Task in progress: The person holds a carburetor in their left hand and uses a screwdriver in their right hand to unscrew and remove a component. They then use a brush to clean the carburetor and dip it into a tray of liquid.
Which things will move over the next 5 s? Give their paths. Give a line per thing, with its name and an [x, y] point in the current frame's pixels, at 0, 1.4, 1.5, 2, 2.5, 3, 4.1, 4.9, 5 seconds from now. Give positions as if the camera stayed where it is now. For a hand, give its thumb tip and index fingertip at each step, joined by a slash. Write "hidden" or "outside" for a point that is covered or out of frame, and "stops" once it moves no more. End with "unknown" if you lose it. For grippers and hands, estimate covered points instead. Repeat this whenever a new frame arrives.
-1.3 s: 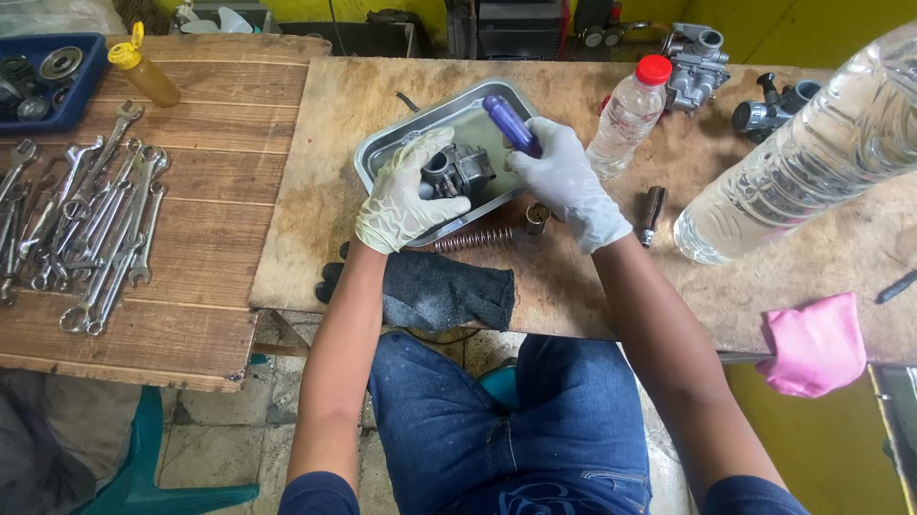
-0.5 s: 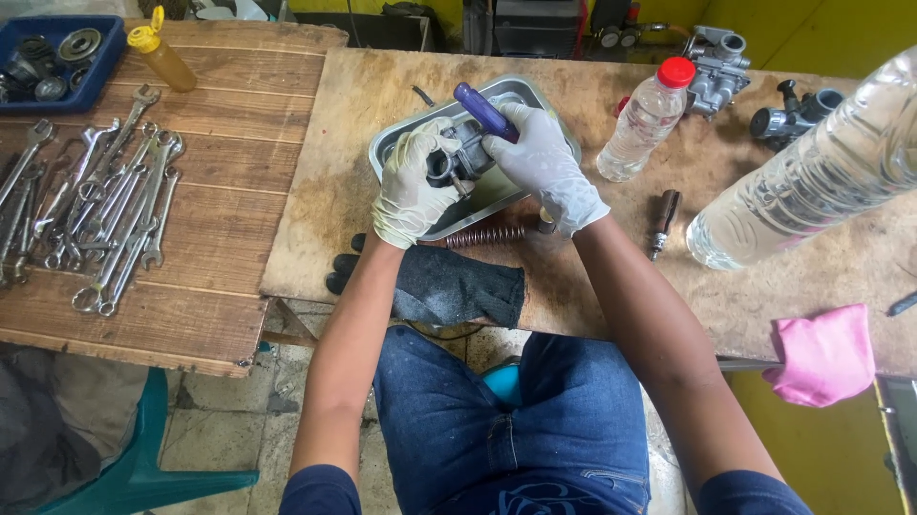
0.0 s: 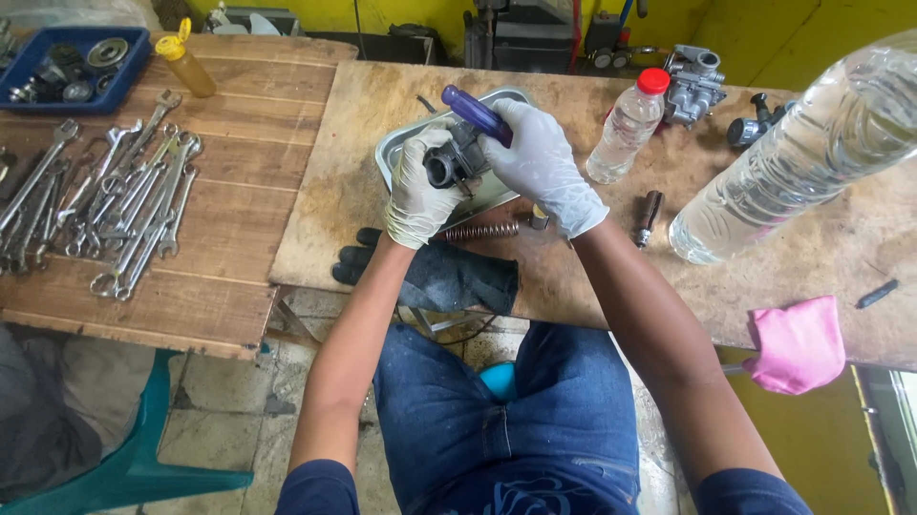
small dark grey metal carburetor: [456, 157] [428, 251] stops
purple-handled screwdriver: [489, 123] [474, 172] [476, 176] [476, 185] [474, 182] [484, 197] [486, 215] [483, 203] [474, 201]
left hand: [488, 171]/[447, 125] [452, 274]/[411, 224] [453, 273]/[412, 225] [453, 276]/[412, 225] [454, 276]/[413, 226] [458, 276]/[419, 226] [460, 279]/[418, 228] [470, 287]/[411, 210] [466, 275]/[428, 221]
right hand: [482, 143]/[484, 120] [458, 173]/[461, 137] [460, 180]/[464, 148] [459, 194]/[467, 156] [463, 194]/[507, 102] [465, 203]/[494, 145] [494, 165]/[491, 172] [467, 185]/[459, 184] [459, 185]/[451, 184]

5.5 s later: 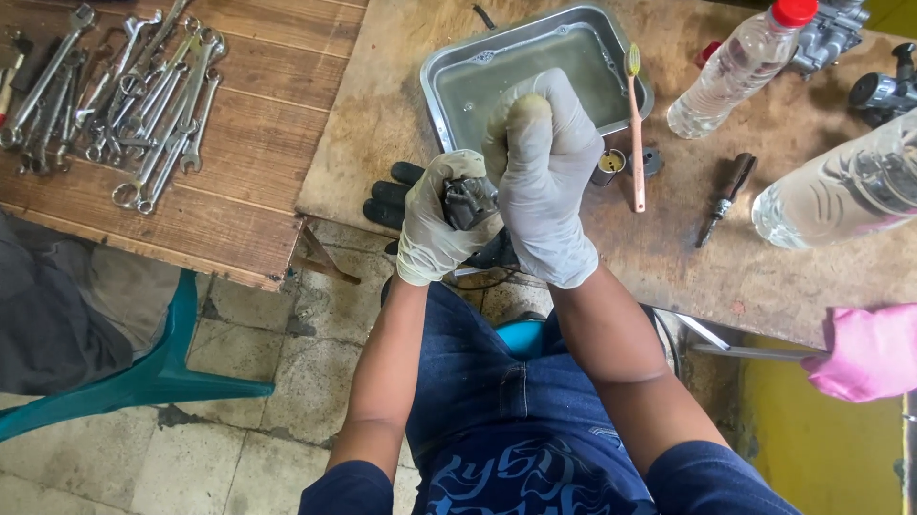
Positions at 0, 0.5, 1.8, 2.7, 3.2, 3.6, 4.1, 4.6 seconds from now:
small dark grey metal carburetor: [468, 202] [470, 199] [466, 191] [464, 190] stops
purple-handled screwdriver: [516, 146] [524, 138] [506, 143] [510, 128] [512, 133] [538, 124] [543, 188] [532, 189]
right hand: [527, 101]/[505, 142] [541, 51]/[515, 115] [520, 100]/[496, 62] [516, 104]/[500, 52] [524, 114]/[500, 45] [556, 104]/[550, 21] [493, 195]/[498, 183] [496, 200]/[497, 187]

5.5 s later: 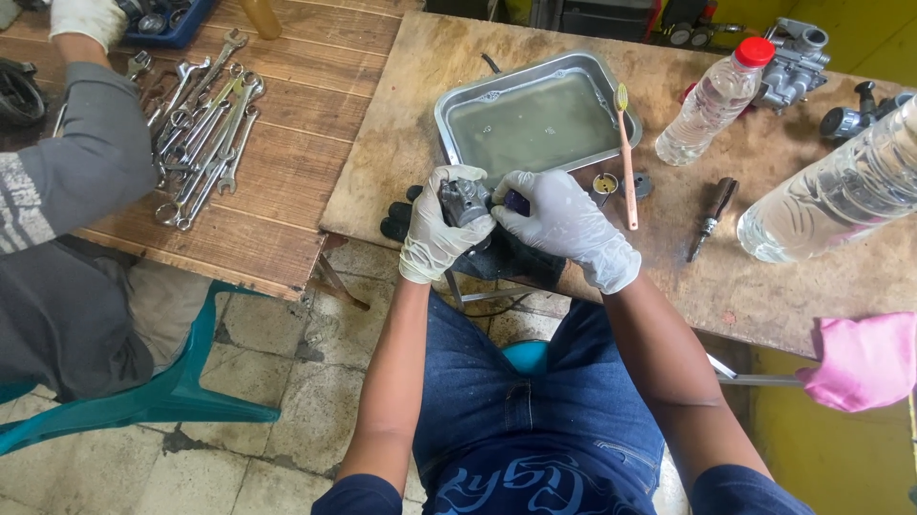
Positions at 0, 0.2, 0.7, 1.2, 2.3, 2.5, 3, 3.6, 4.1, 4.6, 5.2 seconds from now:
purple-handled screwdriver: [524, 206] [521, 204] [509, 199] [509, 199] [517, 201] [518, 201] [519, 202] [528, 192] [564, 145] [542, 144] [502, 148]
left hand: [497, 215]/[477, 177] [494, 214]/[473, 174] [484, 208]/[459, 165] [483, 209]/[456, 164] [495, 217]/[469, 173] [494, 218]/[470, 173] [493, 219]/[469, 174] [492, 218]/[468, 173] [496, 220]/[476, 178] stops
right hand: [499, 217]/[499, 202] [497, 214]/[498, 200] [485, 206]/[486, 194] [483, 208]/[483, 196] [487, 212]/[490, 199] [492, 213]/[495, 202] [492, 213]/[493, 202] [497, 203]/[505, 192] [604, 95]/[586, 68] [561, 96]/[545, 72] [508, 107]/[486, 73]

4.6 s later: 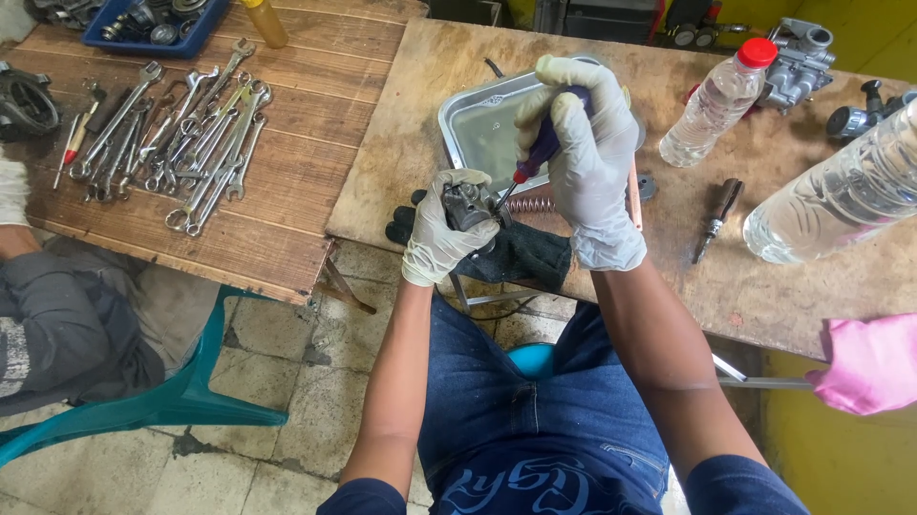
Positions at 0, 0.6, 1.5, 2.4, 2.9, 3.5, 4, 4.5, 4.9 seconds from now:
purple-handled screwdriver: [543, 146] [502, 151] [505, 157] [514, 158] [508, 156] [505, 153] [509, 149] [532, 155] [536, 188]
right hand: [560, 98]/[545, 74] [508, 110]/[486, 77] [503, 124]/[486, 82] [514, 122]/[504, 91] [490, 136]/[494, 86] [484, 135]/[494, 82] [511, 124]/[492, 79] [546, 119]/[518, 92] [503, 205]/[510, 192]

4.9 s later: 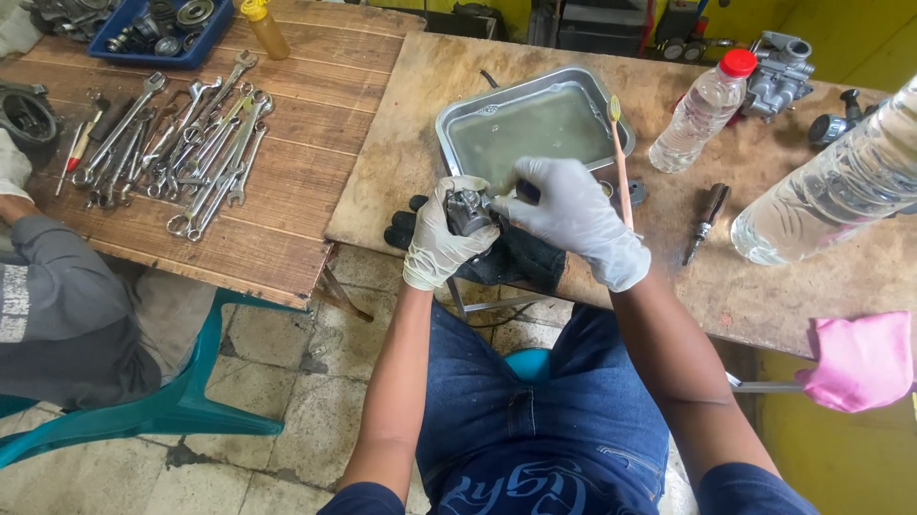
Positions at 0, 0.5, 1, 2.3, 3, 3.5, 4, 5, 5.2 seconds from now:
purple-handled screwdriver: [530, 192] [526, 212] [524, 212] [523, 212] [565, 174] [585, 160] [551, 156] [508, 156] [501, 159]
right hand: [499, 208]/[505, 195] [497, 221]/[498, 212] [498, 221]/[499, 212] [495, 222]/[498, 212] [546, 172]/[541, 146] [581, 156]/[628, 96] [547, 154]/[596, 91] [515, 134]/[498, 88] [486, 135]/[490, 92]

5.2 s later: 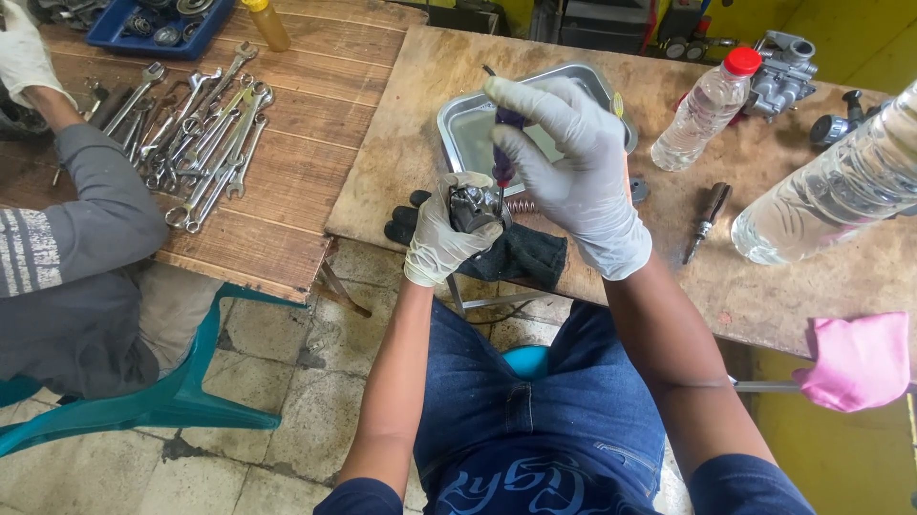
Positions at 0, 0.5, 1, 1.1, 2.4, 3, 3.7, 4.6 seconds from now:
purple-handled screwdriver: [506, 152] [506, 152] [501, 152] [504, 149] [529, 206] stops
right hand: [491, 127]/[496, 83] [483, 136]/[493, 92] [504, 127]/[485, 90] [476, 143]/[483, 100] [500, 215]/[503, 207] stops

